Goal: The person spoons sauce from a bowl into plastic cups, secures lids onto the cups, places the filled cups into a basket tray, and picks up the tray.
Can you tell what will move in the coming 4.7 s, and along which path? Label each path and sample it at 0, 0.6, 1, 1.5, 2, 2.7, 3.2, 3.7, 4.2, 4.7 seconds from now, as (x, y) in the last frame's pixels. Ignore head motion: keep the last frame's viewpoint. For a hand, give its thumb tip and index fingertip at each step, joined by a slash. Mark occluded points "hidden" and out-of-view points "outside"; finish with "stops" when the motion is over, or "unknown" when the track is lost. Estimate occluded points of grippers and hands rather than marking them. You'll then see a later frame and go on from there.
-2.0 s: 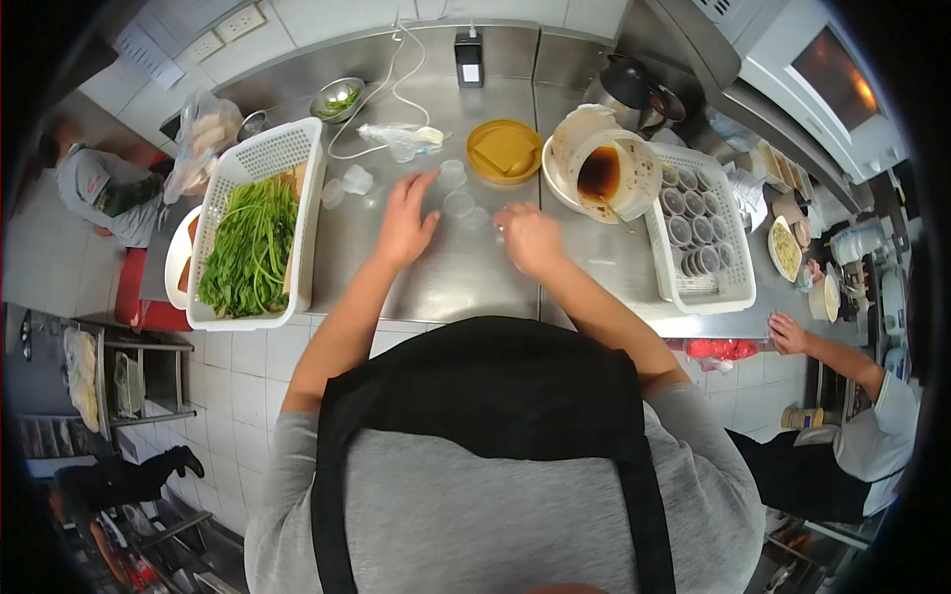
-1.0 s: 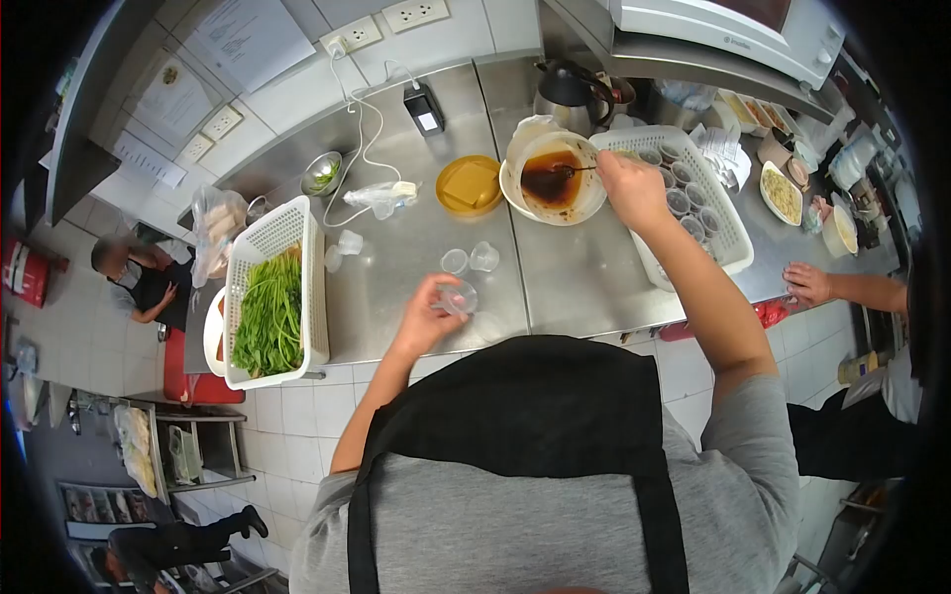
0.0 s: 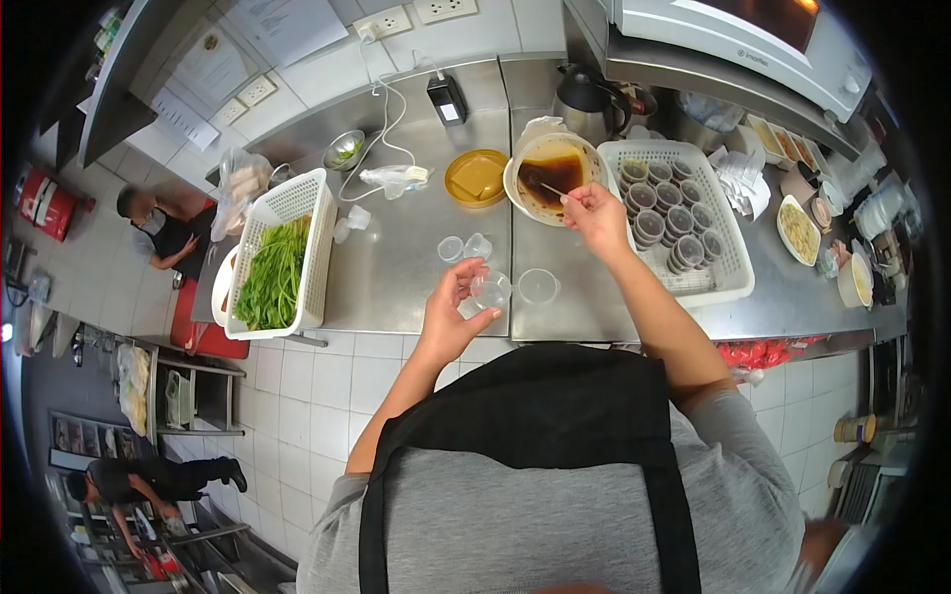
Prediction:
long metal spoon: (553, 190) (560, 179) (580, 178) (617, 160) (592, 182) (585, 215) (588, 165) (561, 185) (549, 174) (561, 167)
clear plastic cup with hinged lid: (490, 290) (505, 264) (534, 217) (559, 193) (557, 201) (553, 223) (550, 241) (538, 246) (536, 247) (537, 239)
left hand: (498, 313)/(480, 263) (511, 286)/(487, 231) (541, 238)/(511, 172) (569, 207)/(524, 137) (571, 222)/(520, 146) (560, 248)/(517, 167) (558, 261)/(516, 185) (547, 267)/(502, 193) (545, 267)/(499, 196) (545, 261)/(499, 188)
right hand: (563, 198)/(569, 202) (579, 185)/(582, 186) (622, 184)/(622, 186) (674, 147)/(675, 150) (658, 190)/(647, 181) (661, 221)/(653, 217) (610, 172)/(608, 164) (567, 186)/(574, 183) (567, 170)/(573, 173) (593, 165)/(597, 165)

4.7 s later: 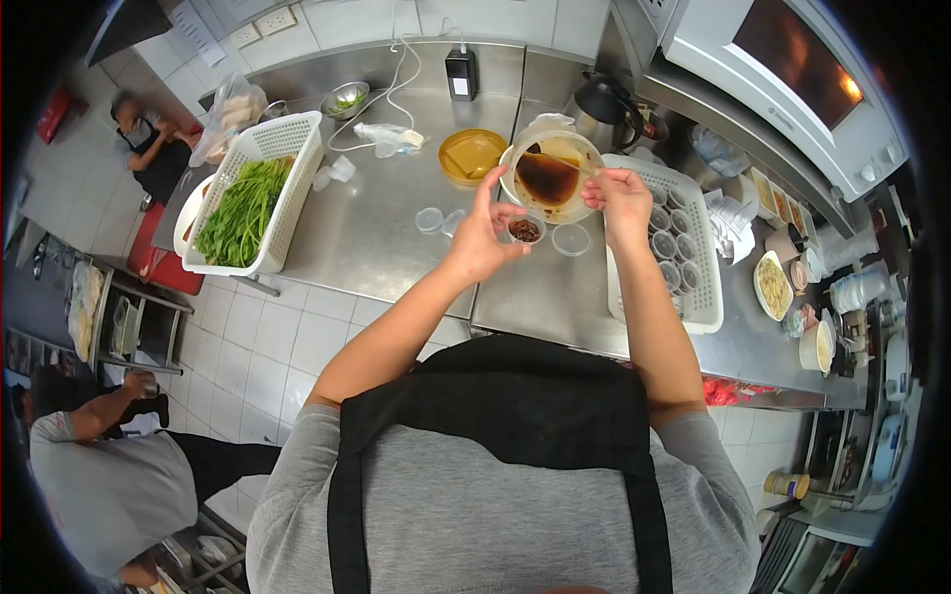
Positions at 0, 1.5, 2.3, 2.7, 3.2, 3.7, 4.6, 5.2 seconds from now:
long metal spoon: (565, 165) (599, 181) (575, 169) (574, 178) (550, 209) (538, 197) (531, 179) (529, 174)
clear plastic cup with hinged lid: (525, 229) (541, 201) (342, 244) stops
left hand: (527, 252)/(500, 169) (545, 224)/(506, 142) (359, 250)/(311, 223) (465, 256)/(452, 227) (469, 253)/(463, 244) stops
right hand: (597, 171)/(601, 172) (662, 184)/(666, 183) (603, 183)/(606, 180) (587, 198)/(590, 194) (545, 217)/(556, 216) (534, 212)/(546, 212) (528, 196)/(536, 199) (521, 186)/(532, 188)

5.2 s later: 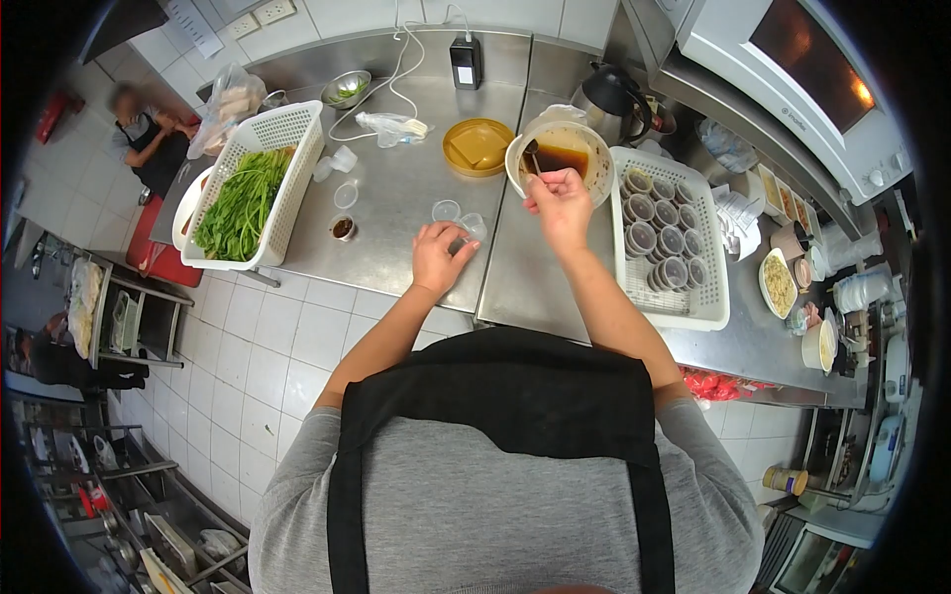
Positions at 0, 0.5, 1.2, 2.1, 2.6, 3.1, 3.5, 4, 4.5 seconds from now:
long metal spoon: (538, 166) (557, 161) (602, 188) (567, 183) (627, 162) (611, 175) (581, 186) (557, 195) (547, 195)
clear plastic cup with hinged lid: (471, 227) (465, 198) (532, 176) (528, 180) (547, 171) (456, 223) (435, 247) stops
left hand: (475, 246)/(464, 238) (473, 216)/(456, 209) (542, 191)/(522, 142) (541, 196)/(503, 146) (546, 191)/(507, 135) (463, 234)/(429, 197) (446, 256)/(412, 225) stops
right hand: (529, 178)/(540, 181) (568, 174)/(575, 177) (656, 206)/(660, 208) (637, 217)/(625, 205) (679, 181)/(686, 184) (635, 190)/(639, 189) (589, 201)/(593, 198) (555, 214)/(563, 209) (539, 217)/(547, 211)

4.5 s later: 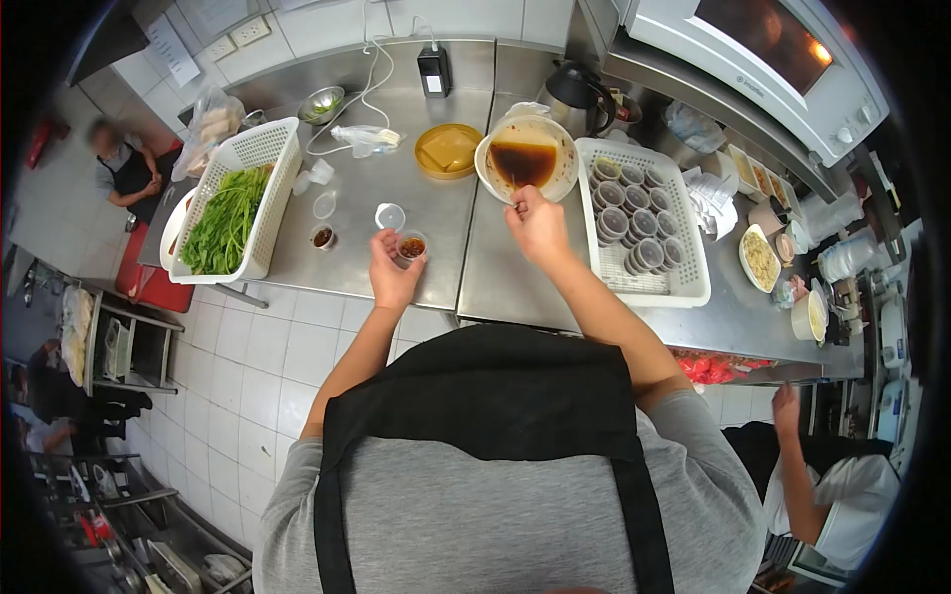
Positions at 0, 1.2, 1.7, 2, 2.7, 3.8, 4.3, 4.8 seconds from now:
long metal spoon: (514, 187) (498, 167) (498, 166) (498, 162) (528, 153) (535, 171) (503, 177) (552, 151)
clear plastic cup with hinged lid: (412, 247) (411, 246) (412, 246) (412, 245) (448, 193) (496, 186) (477, 190) (460, 201)
right hand: (508, 208)/(516, 203) (488, 197)/(496, 194) (486, 197)/(494, 195) (485, 190)/(491, 189) (551, 167)/(550, 164) (589, 163)/(584, 152) (567, 177)/(548, 165) (606, 150)/(602, 142)

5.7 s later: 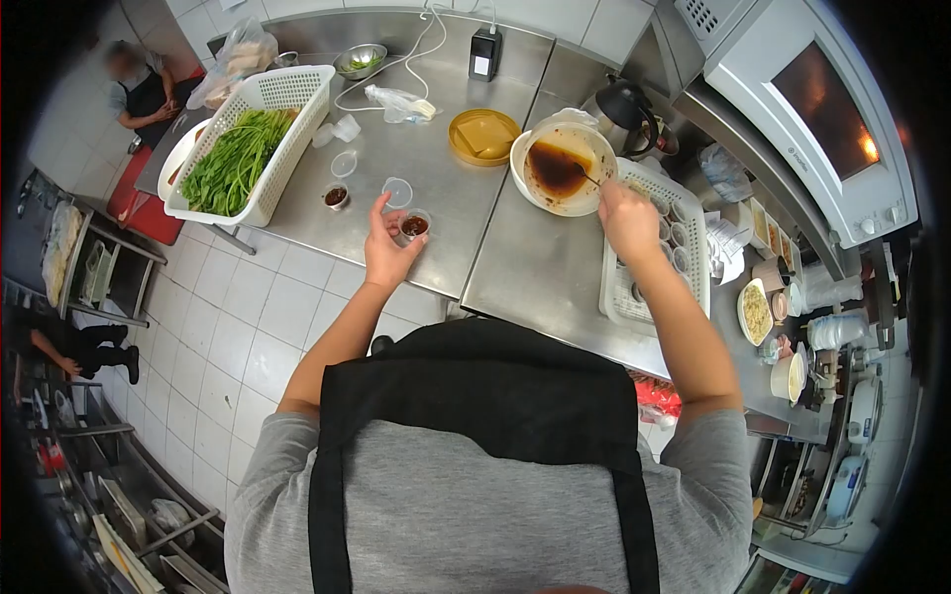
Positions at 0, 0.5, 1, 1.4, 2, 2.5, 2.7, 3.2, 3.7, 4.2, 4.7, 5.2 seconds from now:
long metal spoon: (591, 180) (568, 206) (551, 199) (541, 186) (536, 171) (535, 168) (536, 167) (554, 177) (570, 176) (625, 188) (619, 182) (581, 164)
clear plastic cup with hinged lid: (415, 226) (413, 226) (412, 226) (412, 225) (413, 226) (414, 225) (414, 225) (414, 225) (482, 203) (551, 173) (561, 169) (523, 178)
left hand: (423, 237)/(387, 194) (422, 236)/(385, 195) (422, 237)/(385, 196) (422, 236)/(386, 195) (422, 237)/(386, 195) (422, 236)/(386, 195) (422, 235)/(386, 194) (424, 238)/(389, 194) (492, 223)/(458, 158) (560, 193)/(542, 115) (567, 190)/(545, 110) (534, 199)/(504, 121)
right hand: (606, 200)/(607, 194) (564, 222)/(571, 219) (542, 215)/(547, 213) (530, 204)/(535, 208) (520, 197)/(523, 199) (518, 195)/(522, 198) (518, 196)/(521, 199) (551, 179)/(552, 182) (583, 184)/(582, 184) (665, 215)/(661, 214) (691, 197)/(690, 199) (635, 180)/(633, 164)

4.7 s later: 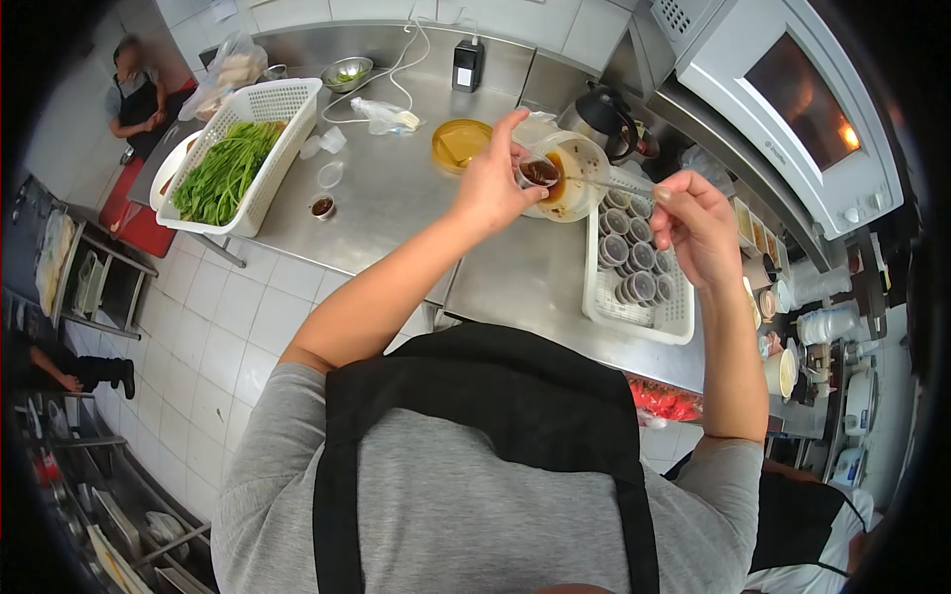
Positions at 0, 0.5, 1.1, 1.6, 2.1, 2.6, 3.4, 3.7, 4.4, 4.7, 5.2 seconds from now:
long metal spoon: (591, 181) (548, 163) (600, 173) (591, 172) (595, 171) (525, 182) (559, 183) (558, 188) (546, 191) stops
clear plastic cup with hinged lid: (538, 174) (502, 184) (469, 192) (401, 205) stops
clear plastic cup with hinged lid: (333, 140) (333, 140) (333, 140) (333, 140) (333, 140) (336, 144) (356, 149) (360, 140) (423, 128) (466, 203) (512, 254)
left hand: (544, 194)/(520, 117) (511, 203)/(481, 129) (478, 208)/(443, 143) (401, 226)/(381, 169) (325, 142)/(321, 134) (330, 146)/(327, 144) (342, 149)/(342, 150) (349, 138)/(349, 137) (415, 133)/(414, 132) (455, 214)/(452, 218) (412, 136)/(411, 110)
right hand: (662, 192)/(662, 194) (605, 177)/(603, 163) (671, 197)/(665, 192) (617, 180)/(624, 174) (620, 185)/(626, 184) (518, 221)/(527, 219) (578, 212)/(581, 209) (565, 209)/(573, 206) (531, 220)/(546, 187) (466, 236)/(472, 193) (501, 266)/(514, 246)

